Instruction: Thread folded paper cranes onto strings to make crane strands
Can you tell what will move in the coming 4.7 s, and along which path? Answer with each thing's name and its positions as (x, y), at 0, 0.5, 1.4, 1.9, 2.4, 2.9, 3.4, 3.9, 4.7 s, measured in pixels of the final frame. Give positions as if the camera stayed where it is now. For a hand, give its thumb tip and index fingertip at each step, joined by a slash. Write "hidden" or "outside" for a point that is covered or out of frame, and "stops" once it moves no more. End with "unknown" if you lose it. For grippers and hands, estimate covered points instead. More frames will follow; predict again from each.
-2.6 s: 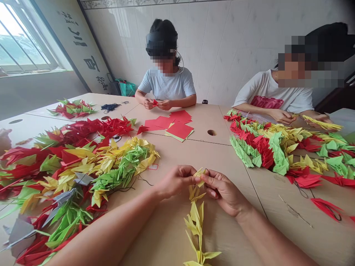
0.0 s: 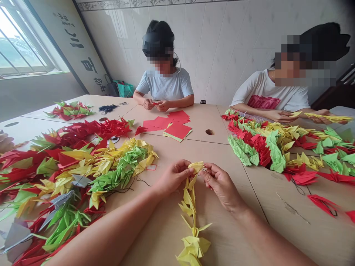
left hand: (195, 169)/(194, 171) (193, 167)/(191, 170) (199, 176)/(197, 169) (198, 179)/(195, 163) (197, 174)/(195, 168) (198, 176)/(192, 162) (199, 177)/(190, 171) (202, 181)/(194, 173) (197, 184)/(199, 175)
right hand: (201, 171)/(199, 167) (207, 165)/(206, 169) (203, 168)/(202, 172) (208, 165)/(207, 169) (208, 165)/(207, 168) (209, 164)/(208, 169) (211, 164)/(212, 169) (208, 165)/(208, 169) (207, 165)/(206, 168)

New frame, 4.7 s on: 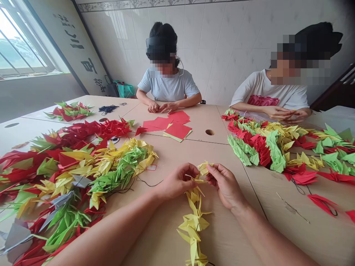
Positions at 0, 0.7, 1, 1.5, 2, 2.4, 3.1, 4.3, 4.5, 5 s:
yellow paper crane strand: (195, 214) (195, 213) (196, 212) (195, 212) (195, 212) (192, 210) (190, 205) (194, 203) (197, 199) (195, 198)
left hand: (198, 184)/(200, 175) (197, 178)/(196, 176) (195, 177)/(194, 174) (197, 176)/(194, 173) (198, 174)/(195, 169) (196, 173)/(195, 170) (193, 167)/(191, 165) (197, 170)/(196, 165) (202, 179)/(199, 171) (199, 176)/(195, 171)
right hand: (207, 165)/(206, 169) (209, 164)/(209, 167) (208, 165)/(207, 168) (204, 167)/(204, 171) (203, 170)/(203, 170) (215, 162)/(215, 158) (200, 171)/(200, 175) (205, 167)/(203, 172) (208, 164)/(207, 170) (210, 164)/(208, 168)

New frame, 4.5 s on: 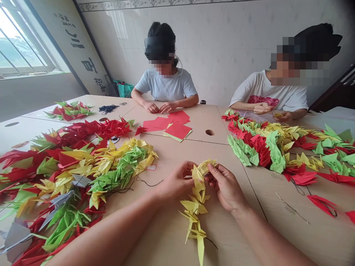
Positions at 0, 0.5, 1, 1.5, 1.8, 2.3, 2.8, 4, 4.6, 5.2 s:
yellow paper crane strand: (196, 199) (195, 198) (193, 196) (193, 194) (193, 195) (192, 196) (189, 198) (193, 188) stops
left hand: (202, 179)/(199, 171) (199, 176)/(195, 171) (198, 177)/(195, 171) (198, 173)/(195, 172) (199, 174)/(197, 173) (199, 175)/(196, 177) (201, 176)/(197, 179) (199, 176)/(195, 173) (201, 179)/(194, 175) (199, 175)/(192, 168)
right hand: (208, 164)/(207, 170) (210, 164)/(208, 168) (208, 166)/(206, 170) (209, 166)/(206, 169) (206, 168)/(204, 171) (203, 170)/(201, 174) (199, 173)/(198, 175) (209, 165)/(208, 165) (207, 167)/(205, 165) (203, 170)/(202, 168)

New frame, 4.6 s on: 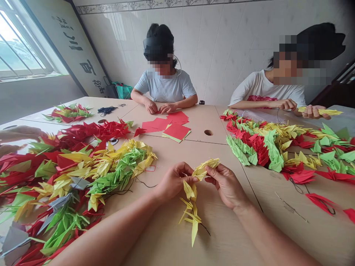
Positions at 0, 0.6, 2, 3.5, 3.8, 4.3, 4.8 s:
yellow paper crane strand: (192, 188) (193, 186) (198, 180) (199, 174) stops
left hand: (200, 180)/(192, 176) (197, 176)/(191, 168) (197, 174)/(193, 174) (190, 177)/(192, 177) (190, 178)/(192, 178) (197, 178)/(194, 177) (198, 178)/(192, 171)
right hand: (206, 167)/(204, 166) (202, 170)/(200, 168) (212, 163)/(210, 163) (211, 162)/(210, 163) (212, 162)/(211, 163) (206, 165)/(204, 165) (203, 168)/(201, 168)

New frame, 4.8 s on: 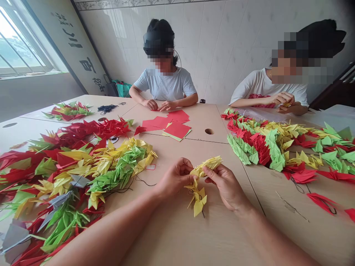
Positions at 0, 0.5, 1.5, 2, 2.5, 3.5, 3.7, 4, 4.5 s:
yellow paper crane strand: (200, 174) (199, 174) (207, 167) (206, 167) (207, 167) (207, 167) (206, 168) (205, 167) (210, 164)
left hand: (199, 176)/(192, 170) (199, 177)/(190, 168) (199, 190)/(202, 168) (198, 176)/(198, 168) (198, 175)/(197, 170) (198, 175)/(194, 167) (198, 176)/(194, 164) (197, 175)/(191, 163) (198, 175)/(195, 162)
right hand: (204, 167)/(202, 167) (200, 170)/(200, 170) (212, 161)/(214, 160) (210, 163)/(212, 161) (209, 163)/(211, 162) (208, 165)/(208, 163) (205, 166)/(206, 164) (204, 168)/(205, 164) (207, 165)/(212, 161)

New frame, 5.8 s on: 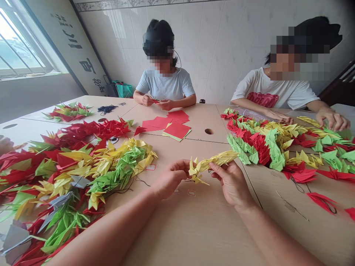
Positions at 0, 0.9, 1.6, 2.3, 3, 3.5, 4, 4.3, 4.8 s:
left hand: (190, 177)/(197, 167) (196, 172)/(190, 166) (190, 168)/(192, 168) (197, 171)/(199, 171) (200, 174)/(199, 175) (199, 181)/(199, 169) (194, 172)/(193, 158) (194, 173)/(193, 158) (191, 172)/(191, 158)
right hand: (211, 163)/(216, 160) (208, 164)/(214, 161) (211, 163)/(216, 160) (207, 165)/(210, 161) (205, 167)/(211, 164) (213, 161)/(220, 158) stops

